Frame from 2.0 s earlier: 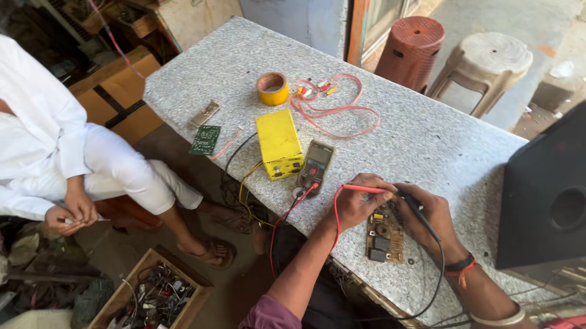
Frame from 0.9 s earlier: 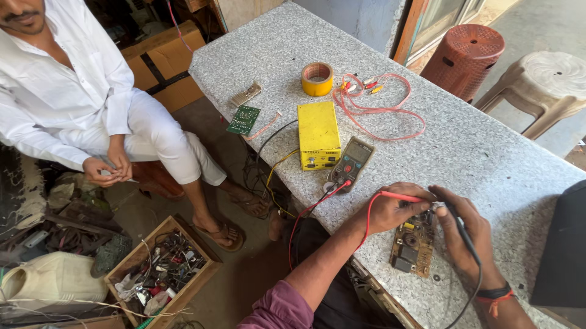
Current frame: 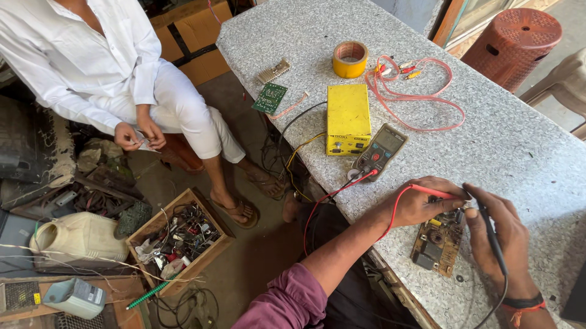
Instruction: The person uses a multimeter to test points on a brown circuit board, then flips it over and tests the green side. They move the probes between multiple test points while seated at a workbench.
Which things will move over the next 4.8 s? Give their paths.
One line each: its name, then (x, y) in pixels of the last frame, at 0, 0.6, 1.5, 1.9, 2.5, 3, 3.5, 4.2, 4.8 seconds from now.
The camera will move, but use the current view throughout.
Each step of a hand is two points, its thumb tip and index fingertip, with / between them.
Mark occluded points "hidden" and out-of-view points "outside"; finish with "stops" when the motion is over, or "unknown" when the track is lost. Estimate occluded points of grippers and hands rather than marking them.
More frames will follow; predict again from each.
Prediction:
red multimeter probe: (433, 192) (435, 194) (403, 191) (400, 190) (401, 191) (401, 191) (409, 193) (442, 195) (437, 199)
black multimeter probe: (492, 235) (498, 235) (461, 230) (540, 240) (457, 234) (458, 233) (464, 231) (501, 235) (496, 237)
left hand: (459, 209)/(463, 198) (461, 210)/(467, 201) (434, 204)/(439, 196) (430, 202)/(435, 194) (432, 201)/(437, 192) (431, 203)/(435, 193) (437, 203)/(440, 197) (467, 211)/(471, 198) (461, 212)/(464, 200)
right hand: (469, 208)/(471, 186) (475, 206)/(472, 190) (445, 202)/(449, 185) (544, 210)/outside (443, 205)/(447, 185) (439, 204)/(443, 187) (449, 208)/(450, 192) (476, 206)/(479, 196) (471, 209)/(473, 195)

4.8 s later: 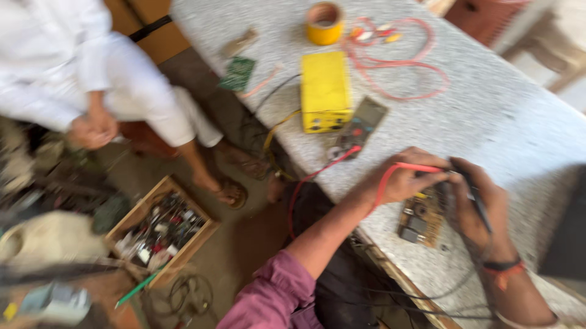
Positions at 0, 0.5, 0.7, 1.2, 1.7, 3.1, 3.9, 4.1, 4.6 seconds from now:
red multimeter probe: (419, 168) (394, 168) (389, 167) (384, 166) stops
black multimeter probe: (477, 201) (450, 207) (446, 203) (440, 203) (441, 201) (435, 203) stops
left hand: (443, 179)/(446, 167) (424, 177)/(427, 170) (419, 176)/(422, 167) (414, 175)/(417, 165) stops
right hand: (453, 176)/(455, 161) (432, 177)/(433, 162) (428, 176)/(430, 159) (422, 173)/(424, 158) (424, 172)/(428, 156) (418, 174)/(421, 158) stops

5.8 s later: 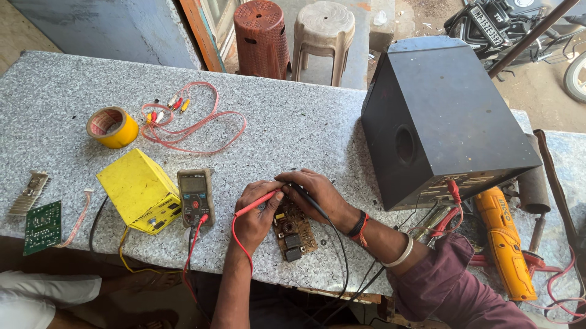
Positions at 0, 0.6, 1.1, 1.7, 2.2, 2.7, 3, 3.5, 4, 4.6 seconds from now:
red multimeter probe: (256, 203) (257, 202) (253, 198) (258, 196) (253, 194) (267, 195) (265, 195) (270, 191) (264, 191) (274, 193)
black multimeter probe: (311, 201) (311, 202) (337, 167) (343, 173) (335, 176) stops
brown circuit board with green underside: (294, 229) (294, 229) (294, 229) (294, 229) (294, 229) (288, 222) (290, 221) (293, 221) (299, 218) (296, 222)
left hand: (283, 194)/(281, 185) (283, 194)/(281, 184) (273, 186)/(271, 175) (279, 183)/(275, 174) (278, 182)/(278, 180) (290, 185)/(284, 181) (289, 186)/(283, 182) (291, 183)/(283, 184) (284, 181)/(278, 185) (294, 182)/(284, 182)
right hand: (285, 191)/(279, 177) (284, 191)/(278, 177) (324, 162)/(324, 128) (309, 173)/(308, 171) (304, 178)/(303, 175) stops

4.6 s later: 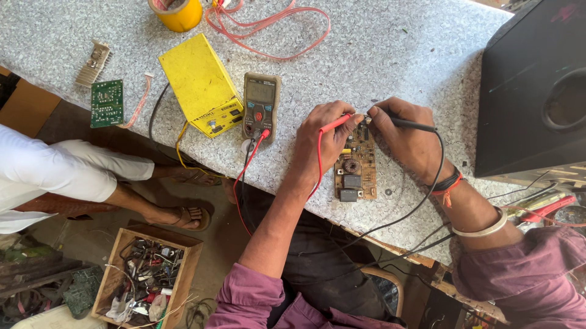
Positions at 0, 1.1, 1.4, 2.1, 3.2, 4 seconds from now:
red multimeter probe: (336, 123) (319, 124) (315, 123) (317, 126) (313, 141) (309, 148)
black multimeter probe: (411, 124) (387, 126) (381, 129) (383, 129) (383, 128) (379, 123)
left hand: (363, 116)/(350, 114) (348, 118)/(340, 114) (348, 117)/(337, 113) (347, 117)/(340, 111) (342, 123)/(342, 114) (340, 128)/(341, 119)
right hand: (373, 110)/(375, 111) (361, 116)/(359, 116) (351, 118)/(353, 113) (351, 117)/(351, 111) (348, 132)/(347, 120) (341, 132)/(348, 123)

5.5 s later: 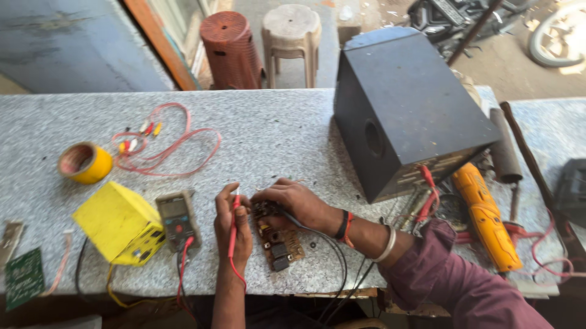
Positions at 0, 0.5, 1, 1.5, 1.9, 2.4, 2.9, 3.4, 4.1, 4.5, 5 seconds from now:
red multimeter probe: (233, 230) (228, 232) (230, 229) (231, 223) (239, 217) (234, 219) (238, 213) (240, 210) stops
black multimeter probe: (287, 216) (274, 228) (278, 219) (293, 192) (291, 199) (293, 195) (307, 183) (321, 173) (307, 176) stops
brown circuit board with green underside: (277, 236) (269, 221) (266, 207) (279, 209) (278, 209) (280, 212) (286, 206) (291, 204) stops
left hand: (239, 208)/(235, 185) (236, 208)/(228, 195) (238, 205)/(230, 195) (243, 196)/(237, 192) (250, 199)/(243, 186) (249, 197)/(243, 190) (252, 192)/(247, 186) (255, 191)/(251, 186) stops
right hand: (261, 222)/(252, 198) (262, 251)/(245, 202) (273, 228)/(262, 197) (276, 198)/(278, 182) (274, 199)/(275, 180) (273, 200)/(277, 183) (280, 178)/(283, 175) (291, 172)/(297, 168) (287, 181)/(285, 175) stops

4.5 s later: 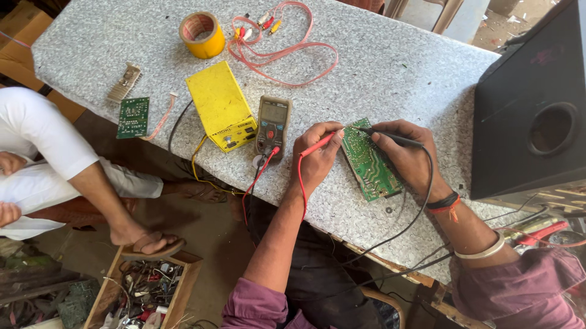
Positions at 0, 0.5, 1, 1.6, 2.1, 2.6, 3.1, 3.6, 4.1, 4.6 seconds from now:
red multimeter probe: (318, 144) (318, 145) (314, 145) (302, 145) (335, 126) (346, 124) (352, 133) (347, 139) (331, 149) (324, 152)
black multimeter probe: (396, 138) (397, 138) (397, 141) (372, 144) (388, 124) (409, 118) (405, 118) (417, 128) (396, 148) (410, 138)
brown circuit board with green underside: (370, 161) (370, 161) (368, 160) (373, 132) (386, 118) (393, 111) (384, 104) (365, 109) (355, 117) (355, 117)
left hand: (344, 132)/(340, 127) (343, 132)/(339, 127) (336, 133)/(335, 128) (328, 130)/(328, 129) (353, 120)/(347, 111) (367, 122)/(363, 112) (377, 136)/(373, 124) (370, 141)/(367, 130) (357, 147)/(356, 136) (353, 148)/(349, 137)
right hand: (376, 137)/(374, 130) (375, 138)/(373, 131) (372, 134)/(372, 119) (361, 151)/(365, 117) (376, 136)/(376, 112) (388, 122)/(399, 103) (391, 125)/(406, 106) (393, 124)/(401, 119) (374, 144)/(382, 132) (399, 122)/(394, 112)

